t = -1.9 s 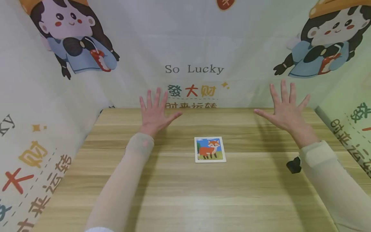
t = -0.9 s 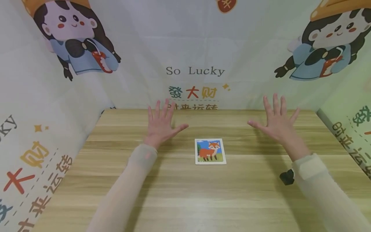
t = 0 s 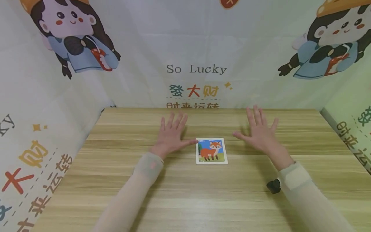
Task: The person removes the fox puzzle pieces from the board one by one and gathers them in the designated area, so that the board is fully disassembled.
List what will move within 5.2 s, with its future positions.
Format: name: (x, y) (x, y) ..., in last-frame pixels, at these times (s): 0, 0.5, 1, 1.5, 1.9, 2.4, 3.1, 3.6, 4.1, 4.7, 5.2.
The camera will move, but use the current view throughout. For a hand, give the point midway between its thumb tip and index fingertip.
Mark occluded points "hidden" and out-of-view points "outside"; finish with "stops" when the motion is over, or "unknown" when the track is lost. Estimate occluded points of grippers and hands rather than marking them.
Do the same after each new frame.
left hand: (187, 127) (191, 133) (195, 140) (196, 141) (197, 140) stops
right hand: (232, 119) (222, 127) (212, 135) (205, 143) stops

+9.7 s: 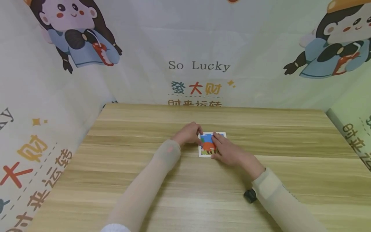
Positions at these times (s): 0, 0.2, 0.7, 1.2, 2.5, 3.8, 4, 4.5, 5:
blue and green corner puzzle piece: (205, 138) (205, 138) (206, 137) (204, 136) (140, 129) (122, 126) stops
left hand: (197, 138) (197, 138) (197, 140) (198, 136) (140, 129) (120, 124) (120, 124) (124, 124) (131, 119)

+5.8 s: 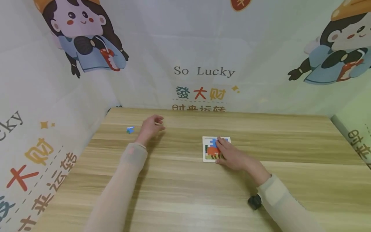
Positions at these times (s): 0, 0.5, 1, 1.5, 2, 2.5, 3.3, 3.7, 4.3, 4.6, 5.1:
blue puzzle piece with orange fox ear: (214, 142) (214, 142) (214, 142) (214, 142) (214, 142) (214, 142) (215, 141) (216, 141) (215, 140) (213, 137) (207, 135)
left hand: (161, 123) (172, 125) (182, 127) (193, 130) (202, 135) (205, 139) (206, 140) (207, 139) (205, 137) (203, 135) (198, 132)

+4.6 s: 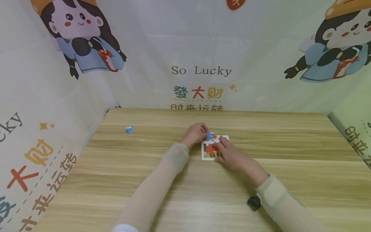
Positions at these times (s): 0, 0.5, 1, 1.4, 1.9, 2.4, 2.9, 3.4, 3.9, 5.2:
blue puzzle piece with orange fox ear: (211, 136) (205, 134) (191, 130) (178, 128) (161, 125) (149, 126) (145, 129) (141, 130) stops
left hand: (201, 134) (196, 131) (184, 128) (170, 125) (155, 124) (145, 125) (141, 126) (136, 124) (141, 122) (207, 132)

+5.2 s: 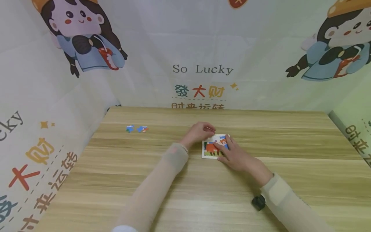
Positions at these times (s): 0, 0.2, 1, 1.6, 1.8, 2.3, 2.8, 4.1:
corner puzzle piece with fox face: (223, 140) (223, 140) (222, 140) (223, 139) (221, 138) (204, 130) (188, 126) (156, 127)
left hand: (208, 131) (211, 133) (213, 135) (215, 134) (213, 134) (197, 127) (182, 123) (150, 121)

